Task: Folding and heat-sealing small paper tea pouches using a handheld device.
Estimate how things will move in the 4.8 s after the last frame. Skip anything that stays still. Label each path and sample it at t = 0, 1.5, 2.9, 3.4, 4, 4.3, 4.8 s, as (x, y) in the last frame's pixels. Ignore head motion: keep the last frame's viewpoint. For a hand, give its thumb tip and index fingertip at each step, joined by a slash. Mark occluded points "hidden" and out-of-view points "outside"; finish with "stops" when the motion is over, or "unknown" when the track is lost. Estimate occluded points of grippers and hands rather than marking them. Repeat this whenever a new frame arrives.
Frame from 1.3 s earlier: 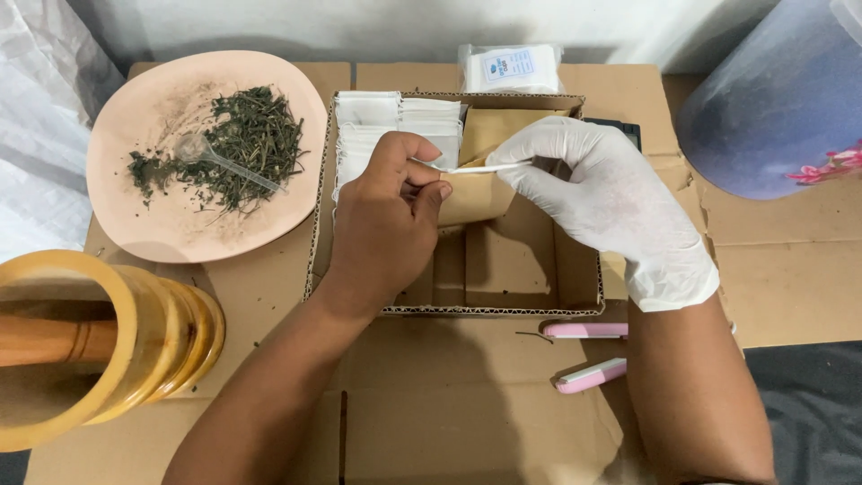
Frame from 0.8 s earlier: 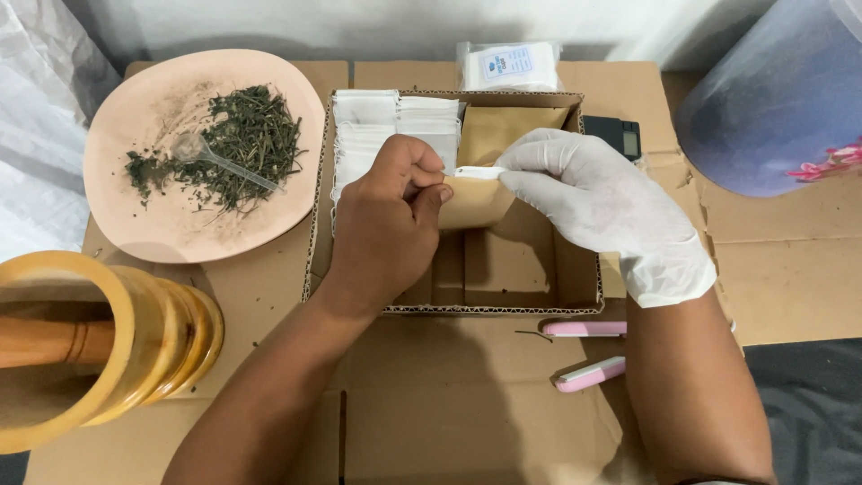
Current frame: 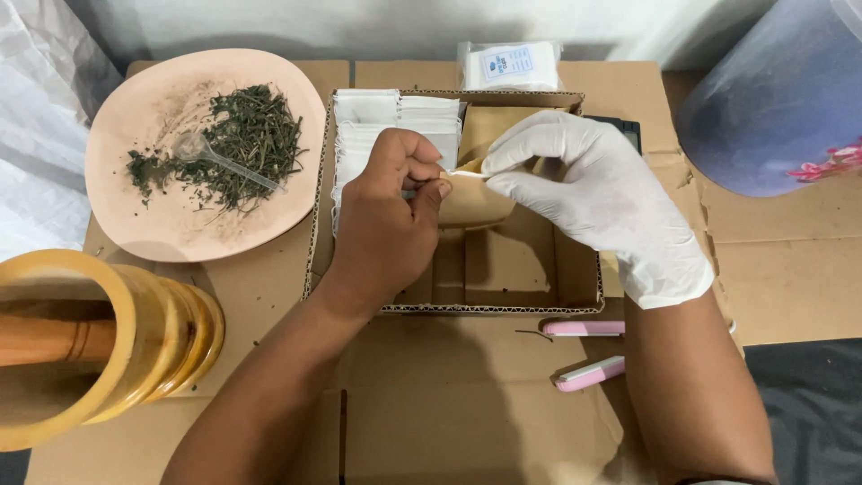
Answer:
brown kraft paper pouch: (471, 199) (474, 201) (481, 214) (488, 220) (486, 213) (483, 203) (477, 204)
left hand: (438, 185)/(433, 165) (452, 183)/(445, 155) (466, 196)/(475, 172) (473, 215)/(487, 173) (476, 218)/(486, 174) (472, 201)/(469, 169) (466, 213)/(471, 189)
right hand: (490, 181)/(487, 174) (480, 183)/(480, 193) (486, 188)/(465, 173) (492, 186)/(476, 177) (498, 182)/(481, 171) (498, 176)/(489, 167) (489, 181)/(480, 172)

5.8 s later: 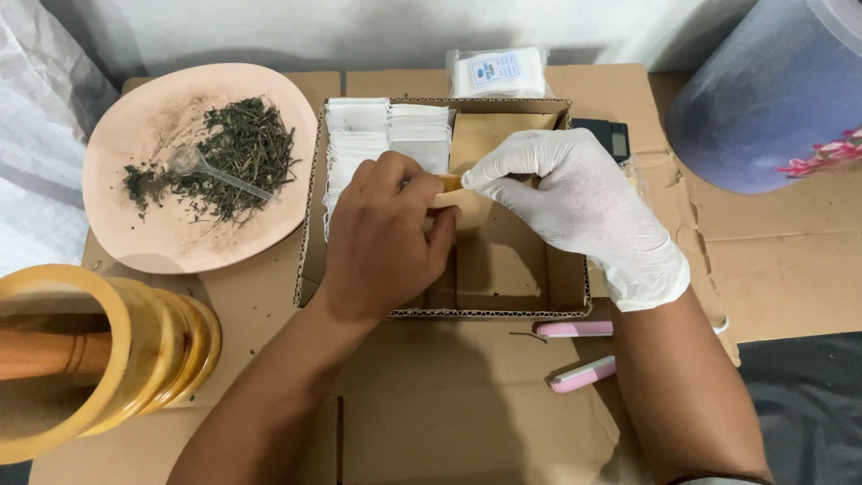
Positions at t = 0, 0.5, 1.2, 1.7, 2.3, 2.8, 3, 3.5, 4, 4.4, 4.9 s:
brown kraft paper pouch: (466, 205) (466, 207) (462, 203) (464, 199) (464, 210) (466, 215) (468, 214) (466, 212) (464, 211) (471, 211) (484, 214)
left hand: (451, 209)/(444, 184) (452, 212)/(431, 207) (448, 205)/(442, 194) (458, 216)/(438, 169) (457, 212)/(442, 189) (457, 211)/(434, 198) (456, 214)/(441, 202) (455, 210)/(441, 203) (452, 206)/(434, 203) (462, 204)/(437, 192) (485, 233)/(463, 186)
right hand: (482, 184)/(467, 187) (486, 180)/(466, 178) (498, 178)/(473, 158) (479, 189)/(471, 195) (471, 193)/(465, 200) (474, 195)/(466, 199) (472, 196)/(468, 203) (476, 193)/(465, 197) (477, 184)/(466, 183) (484, 198)/(477, 151) (510, 209)/(516, 164)

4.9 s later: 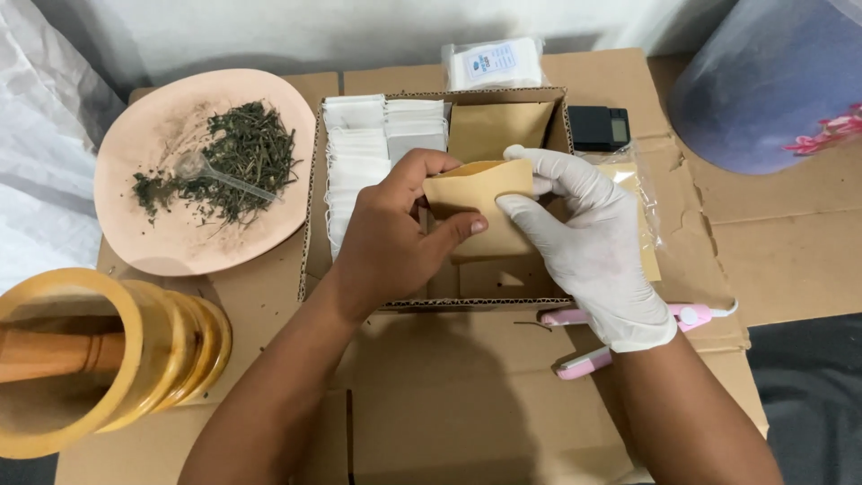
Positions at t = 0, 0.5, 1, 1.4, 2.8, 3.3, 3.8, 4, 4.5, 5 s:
left hand: (482, 223)/(459, 177) (473, 213)/(457, 193) (481, 225)/(463, 185) (469, 205)/(463, 190) (464, 196)/(471, 190) (445, 188)/(448, 170) (465, 228)/(459, 204) (462, 218)/(456, 200) (460, 226)/(452, 203) (458, 217)/(457, 194)
right hand: (506, 198)/(511, 154) (499, 201)/(507, 152) (495, 205)/(497, 157) (510, 189)/(500, 185) (488, 197)/(475, 176) (507, 193)/(498, 154) (497, 200)/(483, 172) stops

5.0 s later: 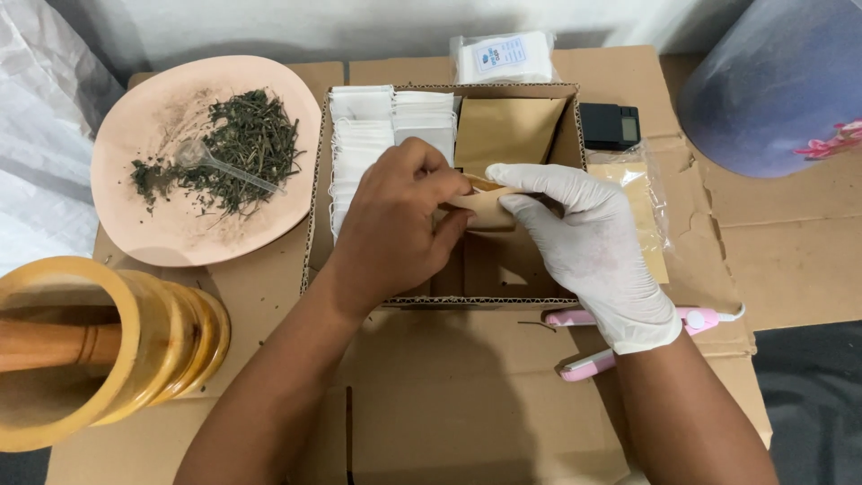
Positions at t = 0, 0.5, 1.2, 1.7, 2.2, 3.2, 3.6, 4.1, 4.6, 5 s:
brown kraft paper pouch: (486, 207) (481, 207) (482, 209) (485, 202) (485, 206) (485, 212) (488, 210) (491, 238) (502, 250) (515, 289)
left hand: (465, 213)/(465, 189) (467, 207)/(477, 194) (475, 202)/(465, 185) (484, 222)/(463, 173) (477, 224)/(458, 192) (469, 194)/(467, 182) (464, 201)/(469, 193) (468, 239)/(468, 223) (494, 262)/(493, 238) (515, 311)/(515, 247)
right hand: (506, 196)/(498, 170) (485, 209)/(487, 171) (501, 194)/(498, 180) (495, 204)/(489, 171) (491, 207)/(485, 173) (500, 193)/(503, 181) (520, 196)/(506, 173) (516, 231)/(504, 210) (532, 248)/(517, 234) (556, 287)/(539, 255)

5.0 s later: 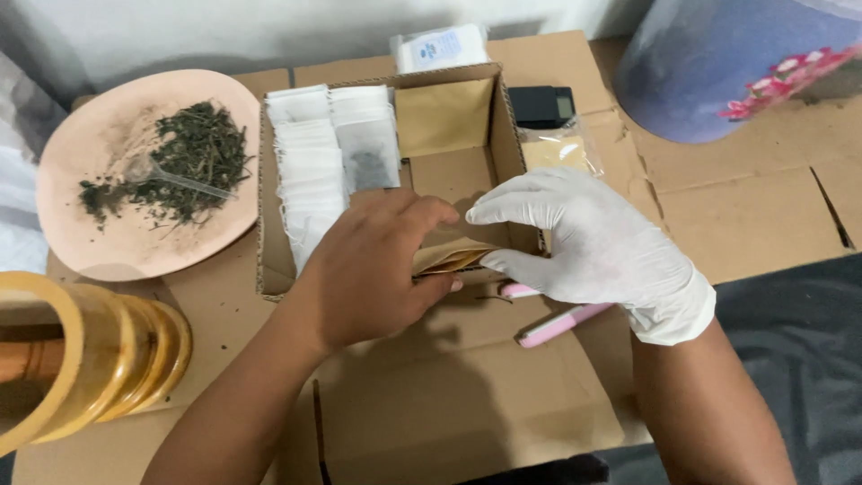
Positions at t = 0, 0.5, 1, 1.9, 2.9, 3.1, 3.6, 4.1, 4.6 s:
brown kraft paper pouch: (451, 259) (474, 276) (474, 276) (474, 276) (453, 253) (454, 212) (433, 164) (445, 193) (442, 194)
pink handheld heat sealer: (559, 306) (559, 306) (571, 299) (593, 232) (494, 202) (501, 199) (511, 167) (503, 173) (498, 177)
left hand: (457, 281)/(453, 222) (577, 331)/(572, 329) (567, 345)/(577, 294) (463, 297)/(470, 214) (404, 253)/(415, 235) (437, 258)/(423, 256) (402, 162)/(391, 178) (418, 185)/(409, 188) (416, 185)/(414, 177)
right hand: (490, 252)/(470, 223) (595, 306)/(575, 263) (582, 353)/(581, 274) (602, 283)/(567, 191) (496, 218)/(456, 166) (499, 216)/(468, 163) (516, 187)/(465, 111) (507, 184)/(464, 127) (498, 186)/(455, 144)

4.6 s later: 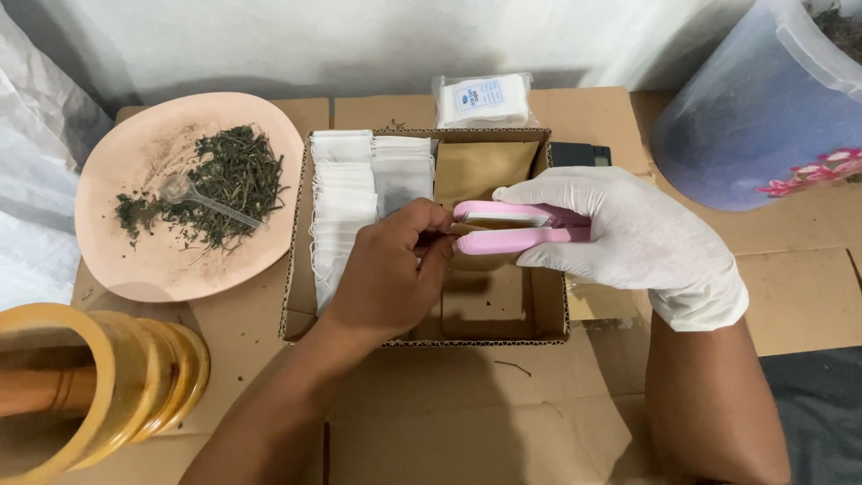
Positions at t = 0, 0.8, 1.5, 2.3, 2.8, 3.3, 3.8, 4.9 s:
brown kraft paper pouch: (478, 259) (472, 259) (474, 258) (475, 257) (464, 254) (456, 248) (467, 248) (465, 233)
pink handheld heat sealer: (528, 228) (519, 228) (501, 234) (496, 230) (494, 229) (511, 225) (509, 226) (500, 233)
left hand: (450, 240)/(449, 232) (477, 277)/(451, 182) (466, 251)/(459, 217) (457, 244)/(456, 212) (454, 244)/(441, 191) (451, 237)/(433, 183) (467, 246)/(454, 206) (454, 248)/(440, 192)
right hand: (533, 253)/(495, 207) (519, 249)/(492, 212) (501, 246)/(478, 212) (492, 248)/(475, 206) (498, 251)/(474, 198) (511, 247)/(486, 196) (508, 241)/(487, 201) (507, 258)/(478, 189)

